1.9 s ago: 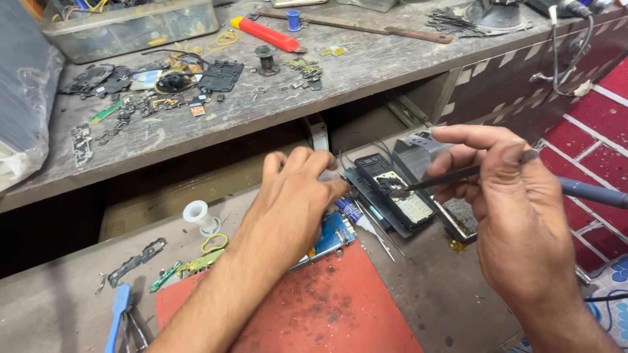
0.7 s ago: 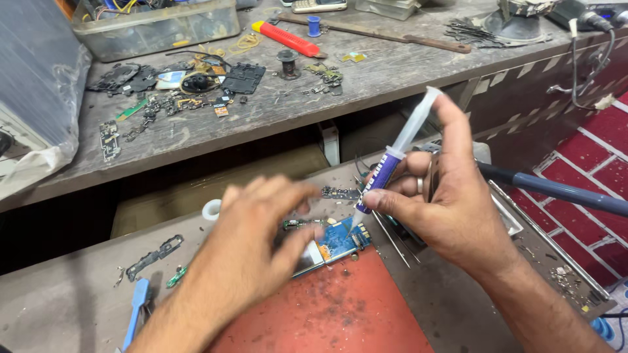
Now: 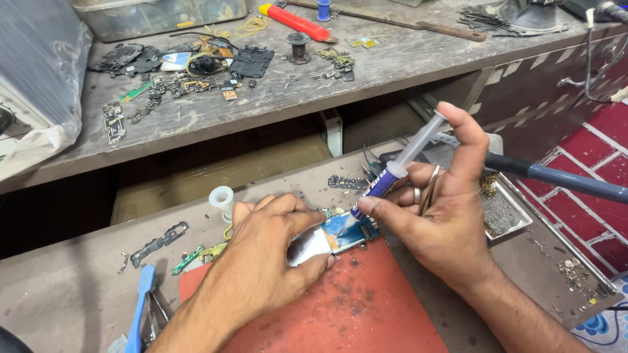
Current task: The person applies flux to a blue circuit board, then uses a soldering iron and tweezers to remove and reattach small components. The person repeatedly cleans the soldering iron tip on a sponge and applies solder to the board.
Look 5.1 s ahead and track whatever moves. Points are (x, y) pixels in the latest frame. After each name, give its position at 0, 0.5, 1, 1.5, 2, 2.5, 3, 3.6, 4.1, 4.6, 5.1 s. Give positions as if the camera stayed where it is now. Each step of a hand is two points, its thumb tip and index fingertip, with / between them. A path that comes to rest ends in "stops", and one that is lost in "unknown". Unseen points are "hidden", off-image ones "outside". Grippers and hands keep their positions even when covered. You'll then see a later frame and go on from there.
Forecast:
flux syringe with purple label: (394, 172) (391, 177) (391, 180) (393, 186) (399, 184) (419, 176) (420, 180) (429, 175) (426, 177) (428, 180) (439, 165)
dark metal tweezers: (430, 192) (434, 197) (437, 201) (446, 209) (451, 213) (468, 212) (470, 215) (483, 211) (475, 214) (478, 216) (491, 209)
right hand: (371, 201)/(440, 111) (378, 196)/(440, 126) (378, 199)/(439, 130) (381, 204)/(445, 134) (389, 201)/(455, 138) (405, 192)/(476, 136) (407, 195)/(476, 140) (414, 190)/(493, 136) (414, 194)/(487, 139) (415, 195)/(492, 140) (425, 185)/(520, 106)

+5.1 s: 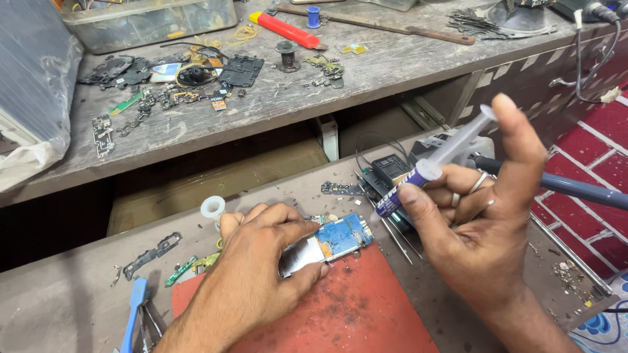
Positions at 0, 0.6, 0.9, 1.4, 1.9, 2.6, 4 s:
flux syringe with purple label: (426, 171) (373, 184) (360, 200) (389, 237) stops
blue circuit board with silver screen: (322, 245) (321, 243) (321, 242) (323, 244) (343, 245) (372, 247) (372, 247)
dark metal tweezers: (478, 213) (406, 200) (382, 195) (399, 184) (411, 121) (446, 155) (461, 147)
blue-handled soldering iron: (557, 183) (557, 183) (557, 183) (557, 183) (557, 183) outside (579, 246)
left hand: (320, 273)/(316, 230) (320, 272)/(316, 226) (312, 275)/(310, 229) (326, 273)/(317, 218) (423, 131)/(424, 155) (459, 171)/(461, 157) (470, 165)/(469, 148)
right hand: (414, 190)/(502, 111) (353, 201)/(365, 164) (353, 216)/(368, 179) (403, 207)/(386, 181) (471, 209)/(476, 215) (560, 218)/(559, 206) (517, 215)/(517, 197)

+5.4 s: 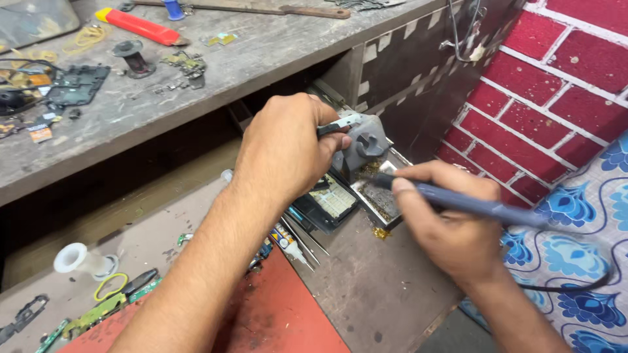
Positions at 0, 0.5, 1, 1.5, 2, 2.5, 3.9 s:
dark metal tweezers: (336, 126) (334, 127) (333, 130) (334, 133) (331, 135) (333, 136) (216, 166)
blue-handled soldering iron: (456, 201) (473, 191) (527, 179) (453, 210) (454, 206) (461, 206) (475, 192)
white plastic solder spool: (85, 262) (85, 262) (85, 262) (85, 262) (85, 262) (85, 262) (241, 161)
left hand: (348, 140)/(342, 124) (342, 140)/(341, 126) (343, 142)/(343, 122) (341, 146)/(338, 131) (340, 148)/(336, 132) (342, 147)/(342, 128) (251, 175)/(244, 126)
right hand: (401, 181)/(399, 173) (420, 175)/(412, 175) (486, 156)/(477, 167) (394, 187)/(392, 175) (399, 183)/(395, 172) (407, 178)/(406, 172) (430, 176)/(414, 156)

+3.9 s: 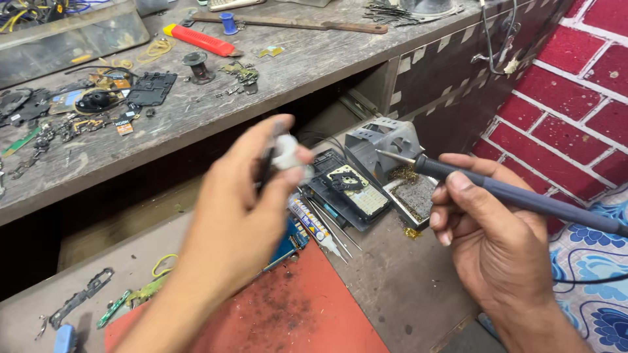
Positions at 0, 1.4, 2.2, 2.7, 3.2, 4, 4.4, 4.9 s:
dark metal tweezers: (268, 160) (318, 168) stops
blue-handled soldering iron: (510, 194) (498, 203) stops
white plastic solder spool: (289, 157) (359, 147) stops
left hand: (298, 170)/(293, 126) (361, 167)/(354, 168) (359, 168)/(350, 175) (361, 168)/(353, 169) stops
right hand: (465, 179)/(448, 161) (463, 194)/(444, 180) stops

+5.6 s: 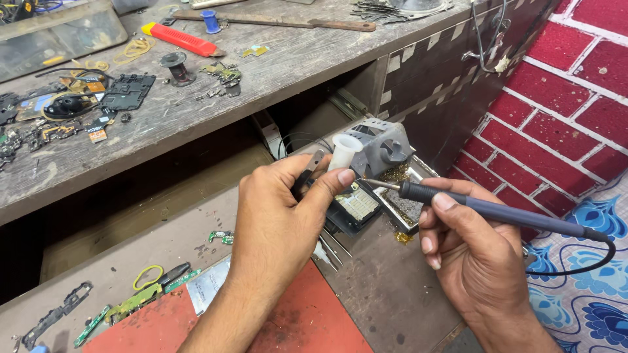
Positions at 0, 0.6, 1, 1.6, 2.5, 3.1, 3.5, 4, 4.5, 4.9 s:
dark metal tweezers: (306, 176) (306, 176) (306, 176) (302, 177) (161, 203) (369, 153) (362, 143) stops
blue-handled soldering iron: (487, 209) (486, 209) (486, 208) (487, 209) (487, 206) (521, 207) (490, 203) (484, 214) (483, 205) (489, 204)
white plastic solder spool: (343, 154) (343, 155) (343, 154) (338, 156) (185, 210) (192, 214) stops
left hand: (345, 174)/(337, 176) (345, 175)/(338, 177) (345, 174)/(339, 176) (341, 175)/(333, 166) (201, 222)/(167, 195) (363, 162)/(376, 130) (368, 156)/(369, 135) stops
right hand: (448, 200)/(429, 187) (449, 201)/(429, 186) (448, 201)/(428, 186) (449, 201)/(430, 186) (454, 197)/(437, 182) (450, 188)/(453, 176) (423, 189)/(424, 173) (421, 190)/(423, 176) (427, 188)/(427, 173) (425, 189)/(423, 176)

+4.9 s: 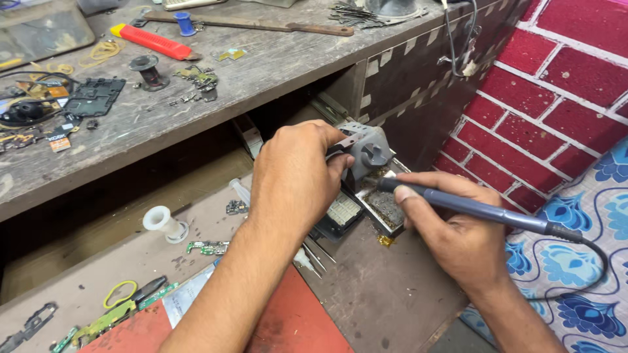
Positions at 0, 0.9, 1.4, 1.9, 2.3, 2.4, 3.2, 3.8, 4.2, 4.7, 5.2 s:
blue circuit board with silver screen: (188, 294) (188, 294) (188, 294) (188, 294) (188, 294) (188, 294) (188, 294) (188, 294) (188, 294) (188, 294) (224, 272)
dark metal tweezers: (338, 148) (337, 147) (212, 150) (136, 213) (186, 219) (188, 222) (197, 227) (199, 226) (159, 216) (146, 204) hidden
blue-handled soldering iron: (461, 204) (519, 200) (504, 196) (405, 213) (397, 206) stops
white plastic solder spool: (165, 224) (165, 224) (161, 223) (158, 223) (223, 201) (224, 199) (237, 198) (237, 198) (189, 199) (152, 224) (153, 225)
left hand: (349, 160)/(343, 140) (347, 159)/(343, 138) (236, 171)/(226, 144) (174, 232)/(151, 220) (230, 215)/(224, 186) (234, 213)/(225, 173) (245, 216)/(231, 168) (245, 215)/(230, 170) (197, 209)/(185, 178) (174, 234)/(142, 187) (221, 302)/(213, 261)
right hand: (401, 191)/(399, 178) (467, 181)/(458, 186) (466, 178)/(441, 173) (359, 205)/(341, 189) (362, 207)/(348, 197) (362, 207)/(348, 198) stops

